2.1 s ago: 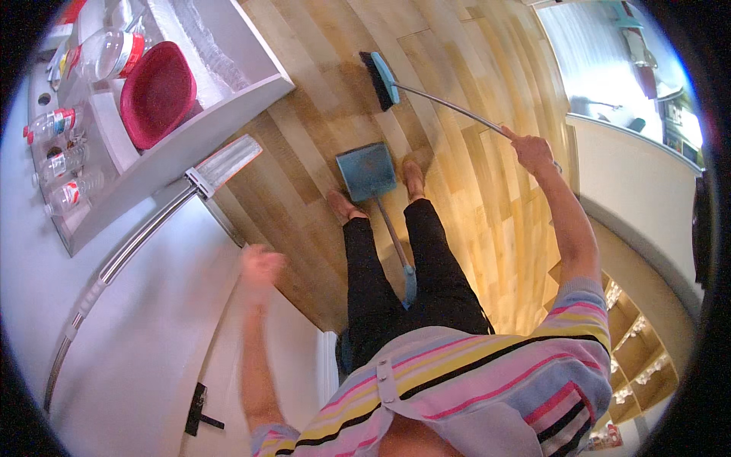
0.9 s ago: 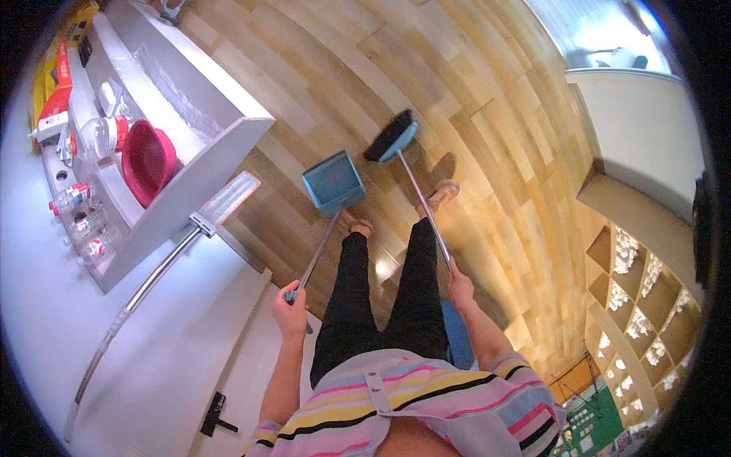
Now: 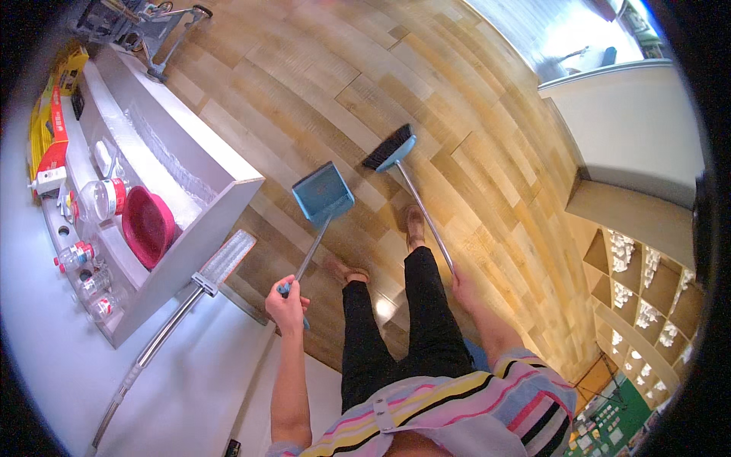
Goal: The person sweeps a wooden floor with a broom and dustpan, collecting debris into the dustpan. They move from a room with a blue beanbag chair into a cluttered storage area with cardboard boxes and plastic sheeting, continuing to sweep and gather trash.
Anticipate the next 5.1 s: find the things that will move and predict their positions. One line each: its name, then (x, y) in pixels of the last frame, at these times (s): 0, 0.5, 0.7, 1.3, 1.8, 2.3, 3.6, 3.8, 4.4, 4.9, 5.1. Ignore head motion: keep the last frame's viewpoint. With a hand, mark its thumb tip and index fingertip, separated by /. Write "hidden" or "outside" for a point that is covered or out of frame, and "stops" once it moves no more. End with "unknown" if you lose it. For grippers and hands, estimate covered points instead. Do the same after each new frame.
blue broom with metal handle: (393, 152) (365, 57) (391, 58) (503, 113) (373, 36) (422, 8) (312, 43) (324, 8) outside outside outside
blue long-handled dustpan: (323, 195) (345, 143) (340, 140) (332, 132) (321, 113) (331, 111) (317, 110) (313, 112) (312, 96) (325, 70) (326, 73)
left hand: (295, 282)/(293, 279) (311, 201)/(310, 202) (305, 180)/(303, 182) (283, 173)/(284, 189) (302, 177)/(305, 194) (303, 179)/(302, 195) (323, 181)/(314, 190) (324, 174)/(317, 184) (354, 185)/(361, 196) (397, 153)/(414, 152) (405, 141)/(424, 142)
right hand: (451, 272)/(451, 257) (427, 150)/(430, 137) (457, 180)/(458, 164) (488, 143)/(489, 144) (336, 102)/(345, 100) (438, 79)/(435, 76) (378, 99)/(372, 92) (404, 62)/(401, 56) outside (371, 19)/(373, 20) (369, 11)/(364, 13)

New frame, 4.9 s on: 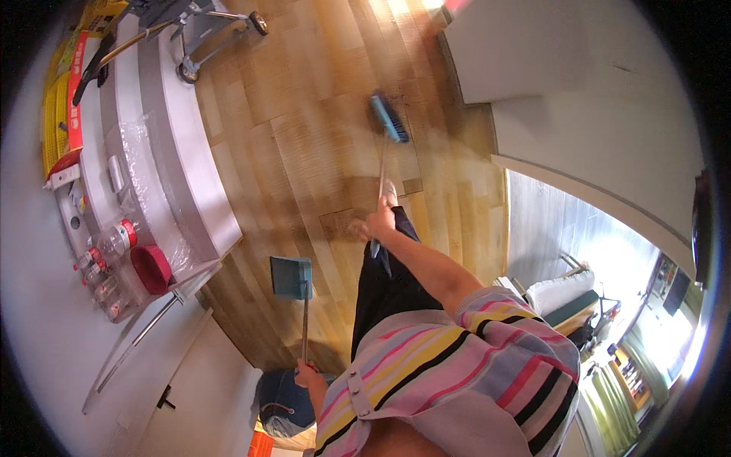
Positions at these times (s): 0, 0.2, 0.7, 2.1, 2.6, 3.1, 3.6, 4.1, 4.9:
blue broom with metal handle: (387, 120) (326, 151) (404, 81) outside outside outside outside outside outside
blue long-handled dustpan: (292, 278) (293, 278) (301, 258) (288, 166) (270, 103) (279, 74) (287, 48) (286, 39) (285, 49)
left hand: (300, 360)/(308, 364) (310, 351)/(318, 358) (325, 346)/(332, 351) (302, 266)/(311, 270) (286, 196)/(299, 201) (284, 138)/(297, 143) (294, 100)/(305, 103) (297, 81)/(309, 81) (311, 81)/(322, 77)
right hand: (365, 216)/(370, 208) (358, 231)/(358, 217) (398, 145)/(402, 138) (366, 49)/(369, 51) (410, 1)/outside outside outside outside outside

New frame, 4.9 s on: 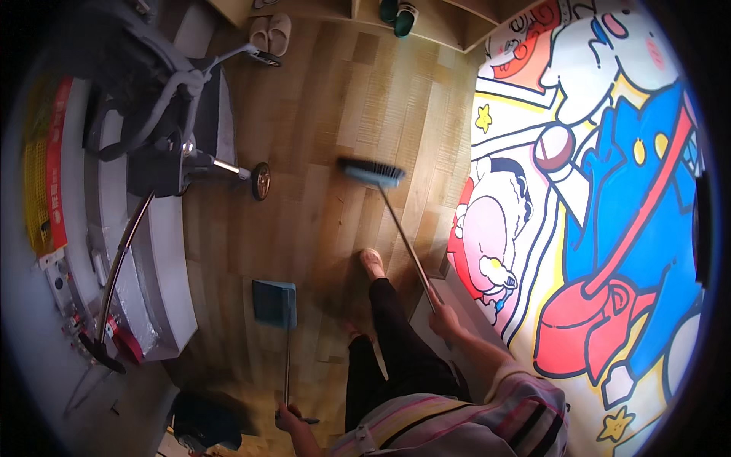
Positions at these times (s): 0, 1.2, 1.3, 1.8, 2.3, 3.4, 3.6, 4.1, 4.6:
blue broom with metal handle: (372, 175) (302, 178) (306, 198) (355, 132) (271, 286) (304, 306) (252, 326) (225, 352) (277, 360)
blue long-handled dustpan: (275, 304) (266, 333) (265, 333) (263, 342) (262, 374) (250, 381) (246, 385) (243, 391) (248, 395)
left hand: (279, 402)/(285, 411) (296, 417)/(304, 424) (297, 417)/(304, 424) (303, 424)/(312, 426) (295, 430)/(301, 433) (279, 434)/(284, 437) (275, 435)/(281, 437) (268, 432)/(272, 435) (276, 438)/(280, 439)
right hand: (436, 310)/(435, 284) (414, 274)/(400, 250) (427, 288)/(413, 267) (386, 238)/(391, 213) (308, 361)/(311, 341) (309, 349)/(314, 343) (272, 375)/(277, 363) (281, 401)/(275, 389) (289, 379)/(289, 380)

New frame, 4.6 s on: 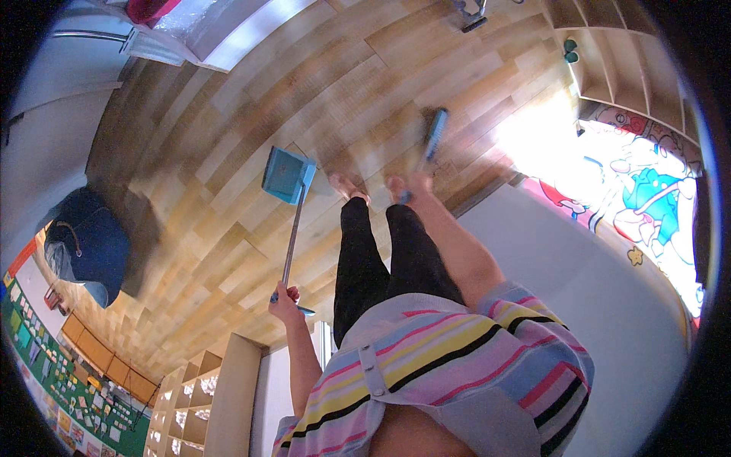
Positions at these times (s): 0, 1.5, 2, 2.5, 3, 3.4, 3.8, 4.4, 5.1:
blue broom with metal handle: (435, 136) (375, 70) (455, 41) outside outside (357, 5) (318, 14) (232, 102) (231, 114)
blue long-handled dustpan: (289, 176) (298, 151) (344, 107) (344, 99) (339, 102) (327, 115) (319, 124) (306, 154) (299, 191)
left hand: (280, 282)/(287, 286) (293, 237)/(287, 236) (334, 195)/(327, 190) (343, 195)/(338, 192) (343, 195)/(337, 192) (355, 191)/(348, 188) (363, 194)/(354, 190) (369, 227)/(359, 226) (387, 264)/(383, 267)
right hand: (407, 174)/(406, 175) (398, 141)/(402, 144) (422, 54)/(424, 52) (413, 40)/(416, 30) (428, 81)/(418, 55) (475, 91)/(459, 67) (357, 87)/(357, 78) (357, 81)/(327, 78) (377, 77)/(353, 70)

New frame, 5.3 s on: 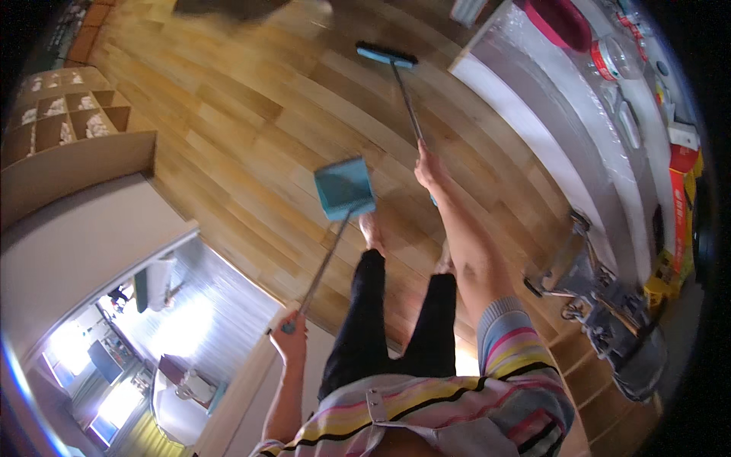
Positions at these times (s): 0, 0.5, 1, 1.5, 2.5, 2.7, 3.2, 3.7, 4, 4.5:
blue broom with metal handle: (386, 56) (393, 136) (481, 216) (539, 172) (525, 214) (499, 234) (489, 261) (479, 257) (456, 287) (486, 247)
blue long-handled dustpan: (345, 190) (330, 208) (370, 226) (431, 243) (464, 275) (470, 278) (468, 283) (448, 295) (439, 299) (423, 312)
left hand: (302, 316)/(298, 313) (300, 324)/(297, 321) (344, 348)/(337, 345) (371, 337)/(364, 332) (437, 319)/(429, 316) (450, 316)/(443, 313) (440, 324)/(434, 322) (430, 329)/(427, 326) (427, 334)/(423, 331) (409, 346)/(405, 343)
right hand: (421, 164)/(424, 142) (510, 216)/(491, 198) (575, 285)/(559, 266) (547, 281)/(552, 258) (500, 320)/(512, 299) (488, 338)/(498, 317) (514, 365)/(516, 345) (486, 345)/(488, 326) (499, 380)/(500, 361) (481, 329)/(487, 311)

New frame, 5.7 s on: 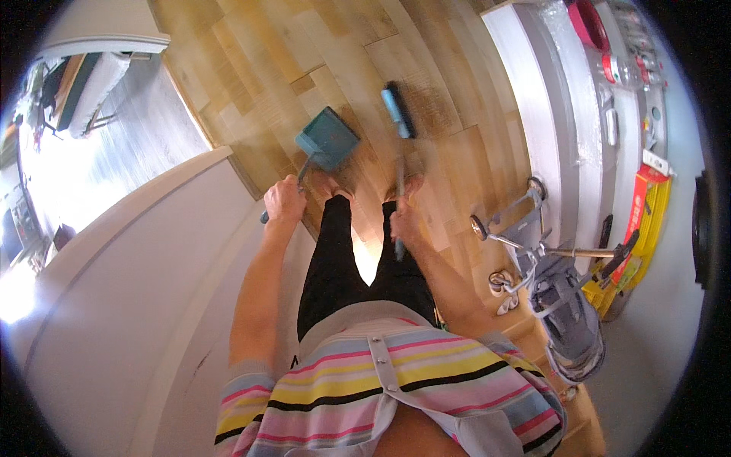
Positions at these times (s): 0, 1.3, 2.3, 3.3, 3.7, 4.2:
blue broom with metal handle: (397, 111) (293, 152) (266, 140) (338, 173) (341, 75) (277, 84)
blue long-handled dustpan: (328, 139) (262, 124) (206, 141) (198, 123) (221, 126) (244, 127)
left hand: (298, 191)/(293, 188) (282, 186)/(281, 185) (249, 198)/(252, 194) (252, 186)/(252, 182) (270, 188)/(267, 185) (298, 193)/(292, 189)
right hand: (395, 211)/(397, 201) (401, 245)/(399, 220) (429, 241)/(421, 215) (445, 229)/(441, 227) (493, 220)/(496, 219) (463, 216)/(455, 189)

